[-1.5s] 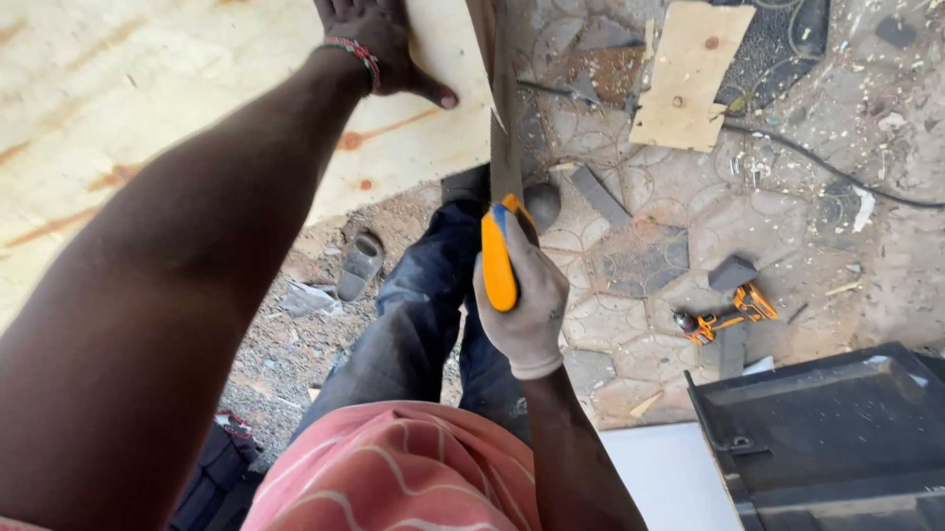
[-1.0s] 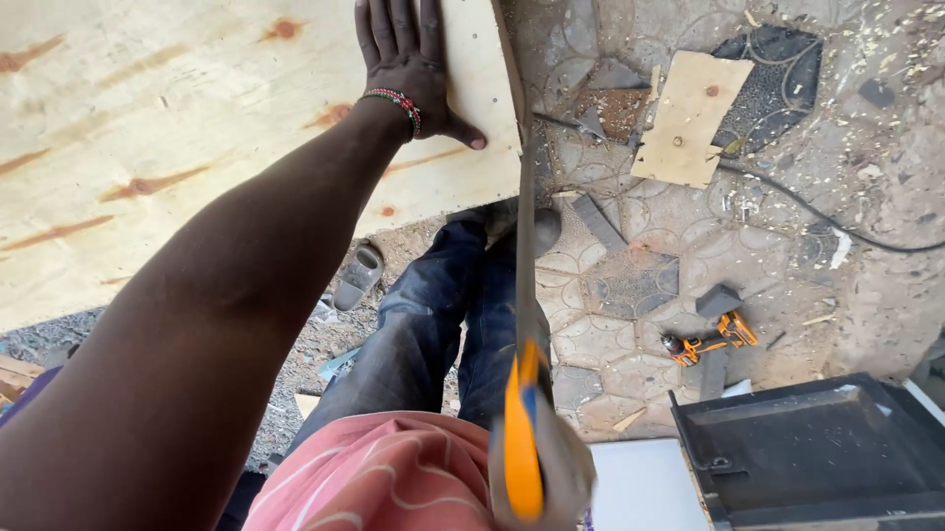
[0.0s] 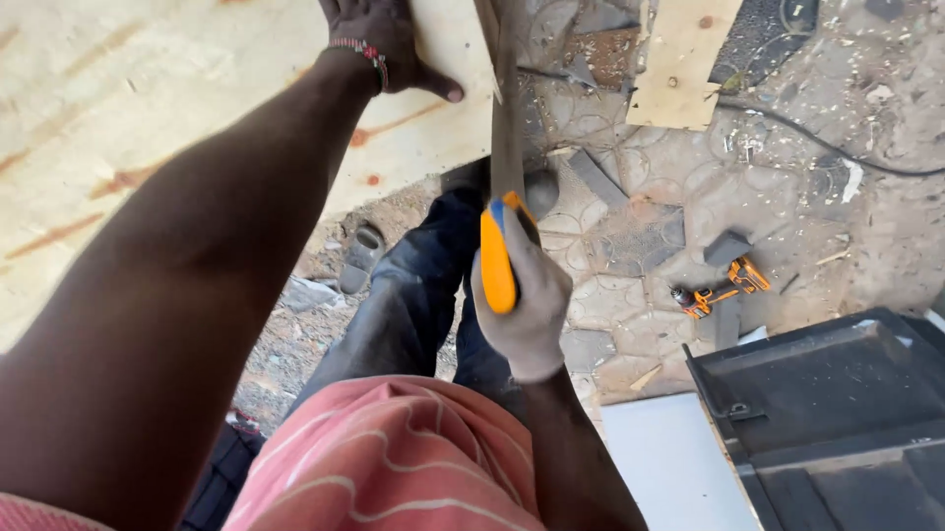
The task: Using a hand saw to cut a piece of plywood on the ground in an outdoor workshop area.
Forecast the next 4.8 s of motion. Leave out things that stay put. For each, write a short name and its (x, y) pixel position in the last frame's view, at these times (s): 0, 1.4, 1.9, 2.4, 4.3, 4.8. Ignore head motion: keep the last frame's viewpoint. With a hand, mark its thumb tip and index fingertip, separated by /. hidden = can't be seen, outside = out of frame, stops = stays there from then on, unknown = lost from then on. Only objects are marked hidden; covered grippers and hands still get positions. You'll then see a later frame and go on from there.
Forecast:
hand saw with orange handle: (505, 177) (491, 143) (507, 243) (482, 141) (465, 108) (461, 41)
right hand: (485, 253)/(506, 210) (467, 189)/(488, 141) (494, 329)/(515, 299) (458, 195)/(487, 146) (442, 179)/(473, 100) unknown

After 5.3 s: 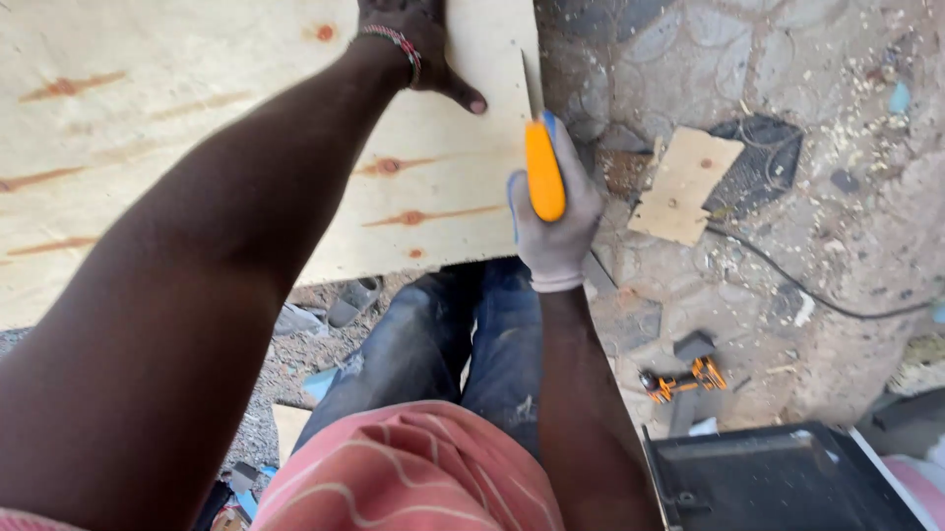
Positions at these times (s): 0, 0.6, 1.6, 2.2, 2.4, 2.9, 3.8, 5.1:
hand saw with orange handle: (539, 136) (538, 205) (518, 28) (536, 174) outside (547, 205) (529, 64) (615, 266)
long plywood-backed cabinet: (207, 111) (207, 111) (207, 111) (207, 111) (207, 111) (207, 111) (207, 111) (204, 88)
left hand: (484, 116)/outside (483, 128)/outside (493, 121)/outside (483, 122)/outside (495, 125)/outside (485, 123)/outside (489, 121)/outside (483, 78)/outside
right hand: (521, 169)/(551, 119) (532, 255)/(558, 236) (505, 69)/(542, 6) (545, 232)/(565, 212) (503, 36)/outside (575, 262)/(571, 262) (522, 123)/(565, 75) (610, 334)/(651, 293)

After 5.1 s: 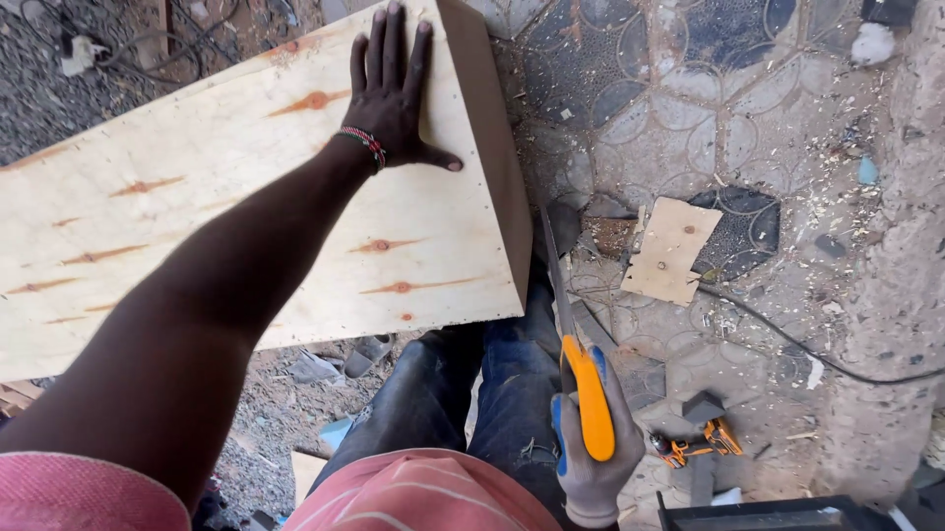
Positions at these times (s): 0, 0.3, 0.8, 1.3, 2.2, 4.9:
hand saw with orange handle: (570, 332) (600, 324) (605, 326) (621, 343) (592, 352) (578, 387)
long plywood-backed cabinet: (244, 192) (298, 235) (296, 230) (279, 210) (310, 216) (321, 212)
left hand: (467, 171)/(423, 27) (452, 137)/outside (446, 128)/(443, 89) (496, 324)/(510, 301) (413, 90)/(411, 37) (614, 1)/(638, 1)
right hand: (565, 393)/(601, 357) (595, 395)/(632, 360) (601, 399)/(634, 362) (613, 407)/(650, 373) (590, 411)/(628, 384) (591, 454)/(603, 425)

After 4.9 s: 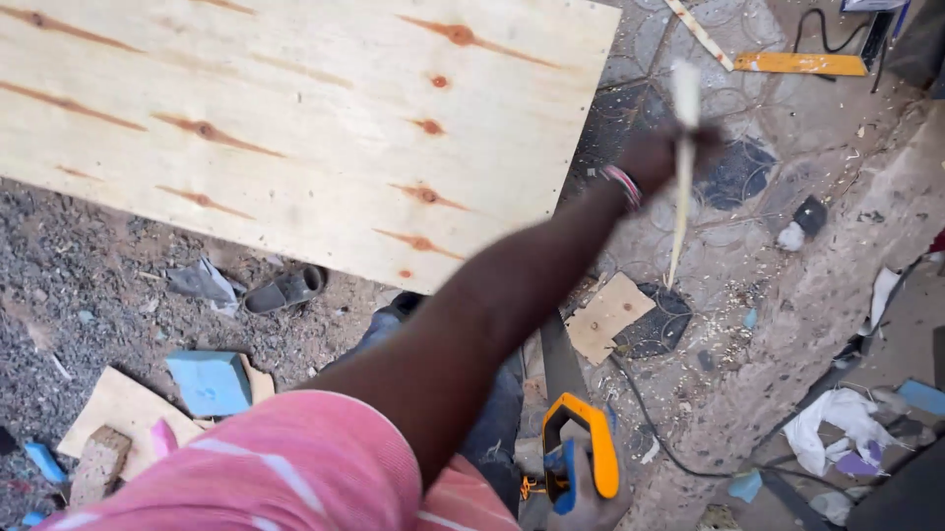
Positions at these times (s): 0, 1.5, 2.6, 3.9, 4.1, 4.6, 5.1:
hand saw with orange handle: (564, 395) outside outside outside outside hidden hidden
thin plywood offcut strip: (684, 165) hidden outside hidden hidden hidden hidden
left hand: (692, 121)/(698, 130) (509, 291)/(512, 262) outside unknown
right hand: (559, 454)/(573, 433) outside unknown

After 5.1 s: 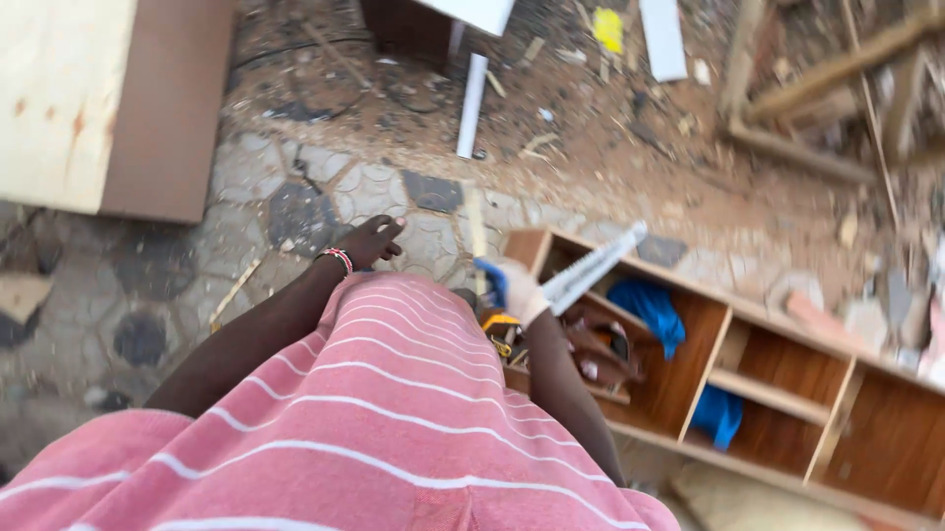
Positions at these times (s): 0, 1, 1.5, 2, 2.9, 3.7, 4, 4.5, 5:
long plywood-backed cabinet: (96, 103) (96, 103) (96, 103) (96, 103) outside outside outside outside outside
thin plywood offcut strip: (477, 236) hidden hidden hidden hidden hidden hidden (488, 190) (488, 190)
left hand: (405, 220)/(394, 222) (173, 203)/(195, 219) (140, 247)/(162, 266) (63, 132)/(86, 152) outside/(3, 163) outside outside/(2, 158) (8, 153)/outside (173, 80)/(177, 97)
right hand: (477, 257)/(477, 264) (380, 128)/(383, 123) (262, 42)/(275, 49) (218, 14)/(245, 24) (76, 107)/(144, 109) (135, 98)/(190, 135) (174, 119)/(231, 101) (92, 91)/(156, 84) (338, 57)/(353, 74)

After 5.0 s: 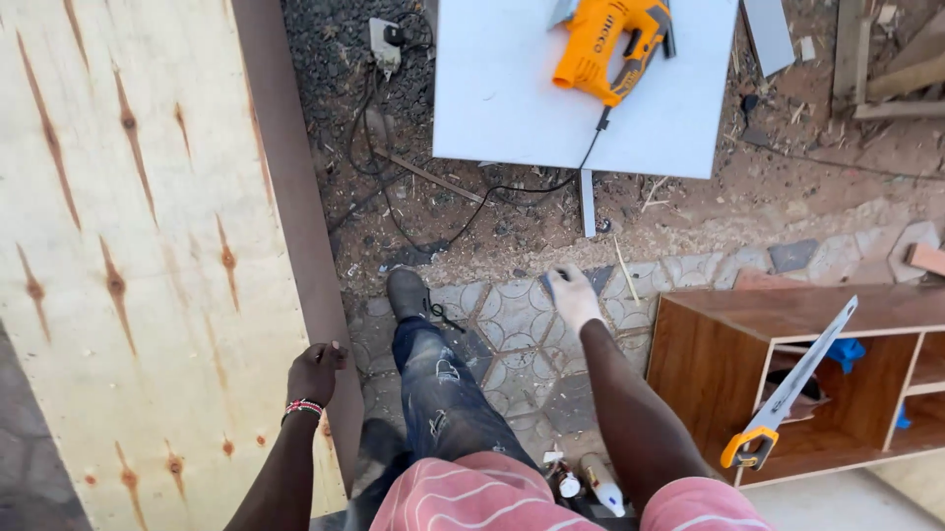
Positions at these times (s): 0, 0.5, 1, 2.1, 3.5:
left hand: (336, 339)/(342, 350) (354, 331)/(349, 368) (477, 386)/(435, 417) (881, 436)/(869, 419) outside
right hand: (540, 275)/(544, 273) (576, 387)/(571, 379) (673, 474)/(660, 462) (844, 487)/(825, 496) outside

